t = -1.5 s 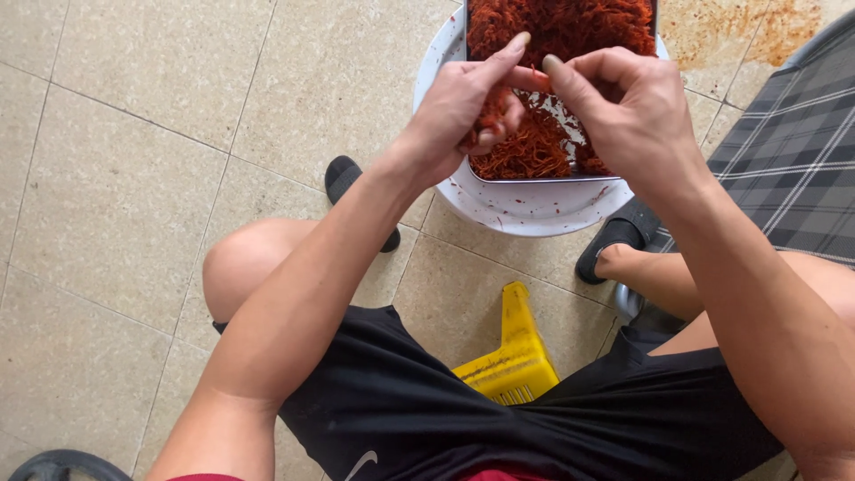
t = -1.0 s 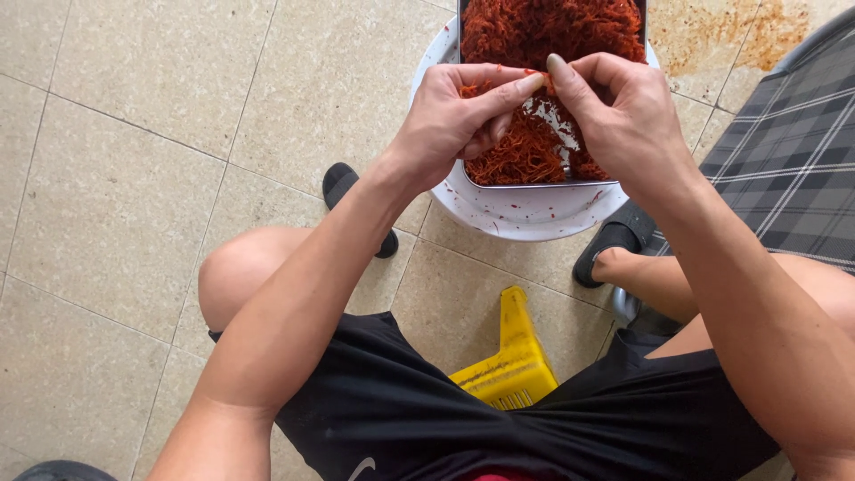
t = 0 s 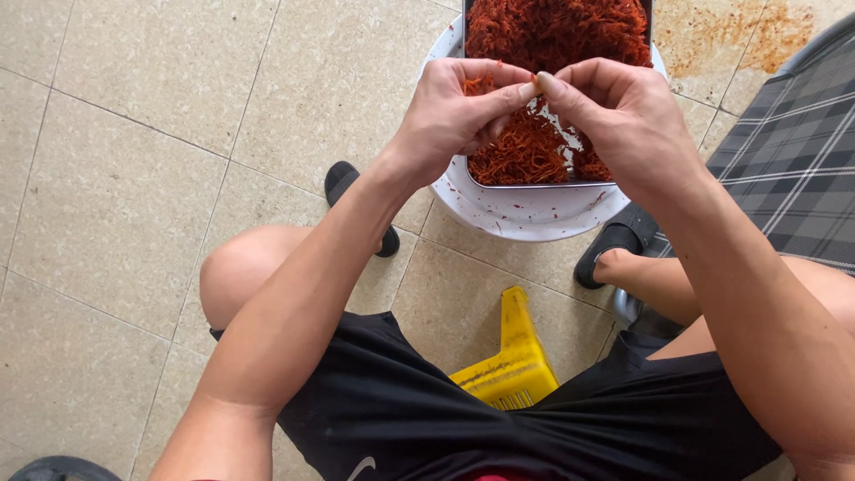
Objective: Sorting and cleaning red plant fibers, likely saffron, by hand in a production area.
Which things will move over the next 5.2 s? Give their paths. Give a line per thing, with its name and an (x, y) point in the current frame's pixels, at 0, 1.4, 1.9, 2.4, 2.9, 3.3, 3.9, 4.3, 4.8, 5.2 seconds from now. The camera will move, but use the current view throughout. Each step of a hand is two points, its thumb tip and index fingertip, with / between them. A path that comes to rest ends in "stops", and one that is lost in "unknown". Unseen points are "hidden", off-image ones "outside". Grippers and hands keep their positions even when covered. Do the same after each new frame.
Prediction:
clump of red fibers: (478, 88) (483, 95) (486, 99) (489, 102) (482, 97) (485, 97) (477, 86) (484, 93) stops
left hand: (525, 91)/(532, 86) (527, 91)/(535, 87) (533, 94)/(539, 91) (537, 105)/(543, 97) (535, 98)/(544, 96) (535, 99)/(540, 96) (517, 79)/(524, 71) (526, 89)/(535, 85) (534, 91)/(541, 90) (532, 95)/(539, 92)

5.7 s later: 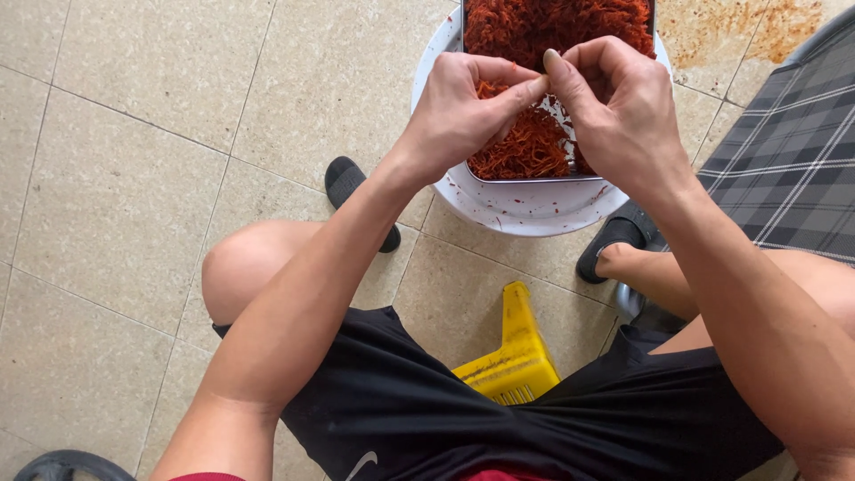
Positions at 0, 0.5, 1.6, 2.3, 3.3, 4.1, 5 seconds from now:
left hand: (538, 85)/(543, 84) (532, 82)/(536, 75) (531, 82)/(539, 79) (539, 87)/(542, 81) (522, 101)/(510, 97) (519, 96)/(523, 100) (516, 106)/(521, 112)
right hand: (550, 64)/(557, 75) (551, 69)/(552, 83) (561, 63)/(553, 76) (548, 73)/(557, 81) (542, 140)/(535, 118) (550, 105)/(545, 93) (544, 94)/(545, 87)

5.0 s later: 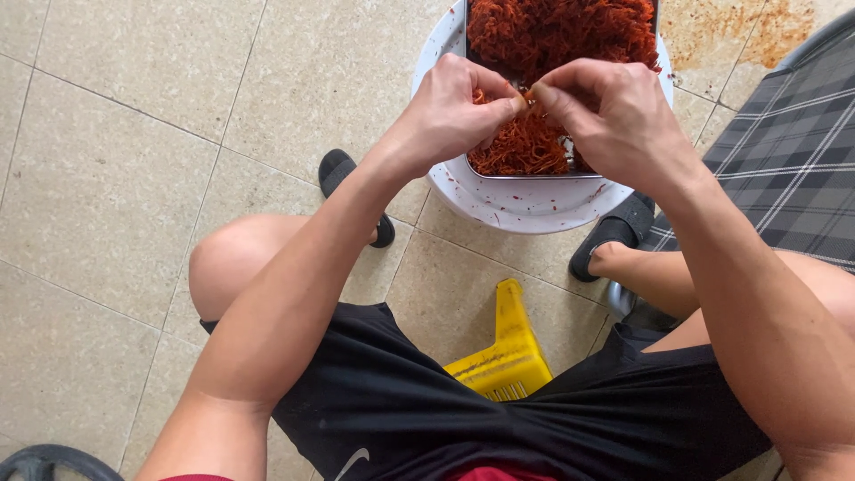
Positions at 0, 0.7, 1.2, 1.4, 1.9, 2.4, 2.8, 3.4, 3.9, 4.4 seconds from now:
clump of red fibers: (481, 98) (468, 91) (468, 89) (467, 88) (468, 96) (470, 93) (491, 94) (516, 85) (526, 75) (504, 72)
left hand: (513, 103)/(517, 110) (505, 89)/(496, 94) (494, 84)/(495, 79) (488, 86)/(492, 82) (474, 100)/(485, 88) (492, 87)/(499, 87) (485, 19)/(539, 54) (519, 31)/(546, 60) (530, 29)/(538, 70) (534, 46)/(531, 69)
right hand: (542, 92)/(542, 84) (531, 117)/(522, 105) (500, 144)/(508, 108) (507, 123)/(514, 110) (516, 123)/(514, 106) (554, 111)/(536, 83) (506, 114)/(514, 78) (543, 65)/(546, 68) (573, 51)/(573, 54) (554, 53)/(553, 72)

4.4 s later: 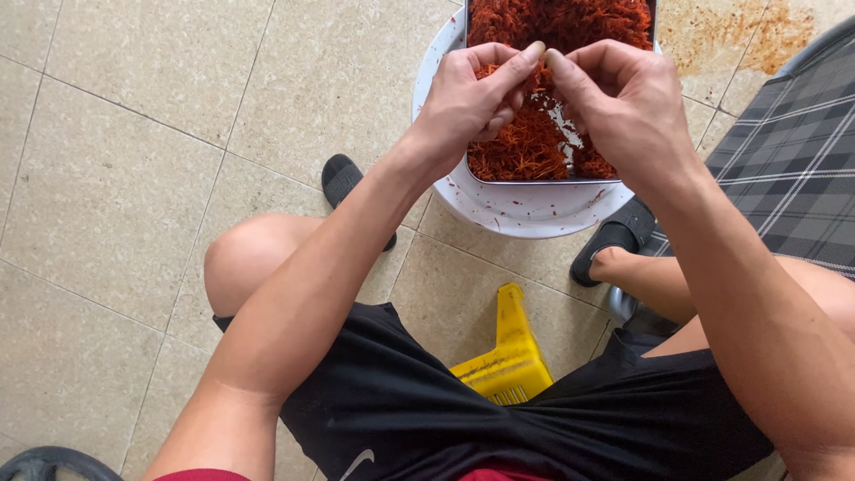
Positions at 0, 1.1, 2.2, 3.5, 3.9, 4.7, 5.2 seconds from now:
clump of red fibers: (505, 80) (500, 73) (500, 86) (484, 72) (492, 75) (486, 74) (479, 71)
left hand: (534, 56)/(532, 77) (523, 48)/(518, 79) (545, 79)/(560, 68) (521, 65)/(528, 59) (541, 64)/(552, 58) (533, 66)/(544, 59) (526, 56)/(539, 59)
right hand: (554, 62)/(552, 80) (559, 64)/(547, 85) (565, 59)/(559, 71) (596, 39)/(590, 57) (576, 54)/(570, 62) (559, 63)/(557, 79) (558, 96)/(561, 98)

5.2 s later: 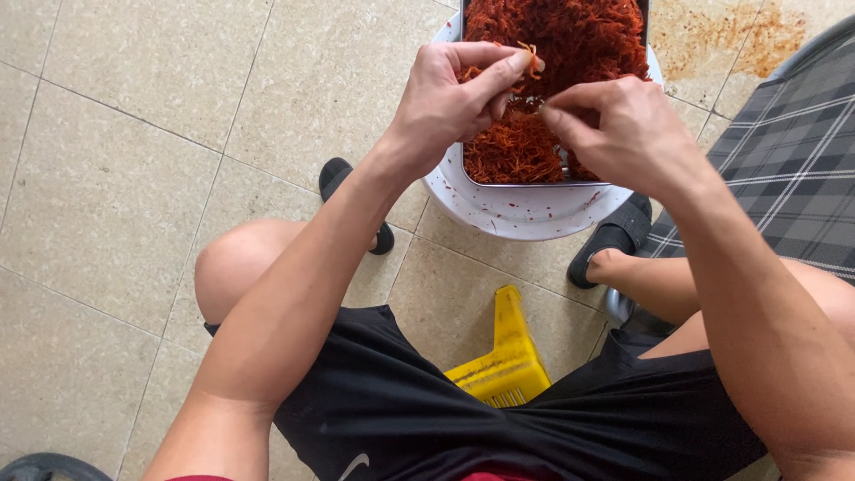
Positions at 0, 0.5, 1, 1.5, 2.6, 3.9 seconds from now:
clump of red fibers: (474, 76) (476, 92) (479, 104) (499, 92) (492, 88) (491, 86)
left hand: (520, 60)/(534, 64) (507, 91)/(517, 95) (518, 105)/(514, 115) (528, 67)/(547, 58) (524, 61)/(525, 99) (518, 54)/(511, 95)
right hand: (553, 100)/(556, 102) (579, 47)/(574, 60) (549, 97)/(553, 90) (539, 80)/(540, 88) (531, 84)/(540, 78) (578, 53)/(584, 64)

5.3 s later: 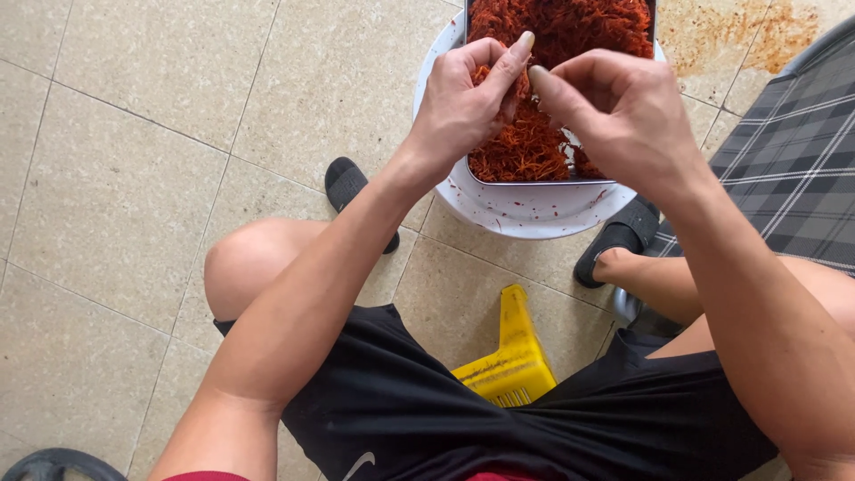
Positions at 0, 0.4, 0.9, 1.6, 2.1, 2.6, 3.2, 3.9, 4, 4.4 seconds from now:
left hand: (527, 47)/(521, 88) (530, 47)/(529, 87) (517, 39)/(514, 82) (537, 50)/(534, 89) (531, 50)/(541, 73) (547, 67)/(566, 52) (541, 62)/(560, 50) (543, 69)/(555, 57) (540, 65)/(551, 56) (537, 64)/(550, 29)
right hand: (544, 88)/(545, 89) (545, 75)/(544, 90) (586, 55)/(575, 68) (548, 79)/(538, 96) (591, 48)/(581, 60) (571, 56)/(570, 65) (572, 56)/(568, 74) (573, 48)/(565, 55) (576, 49)/(566, 54) (546, 77)/(546, 84)

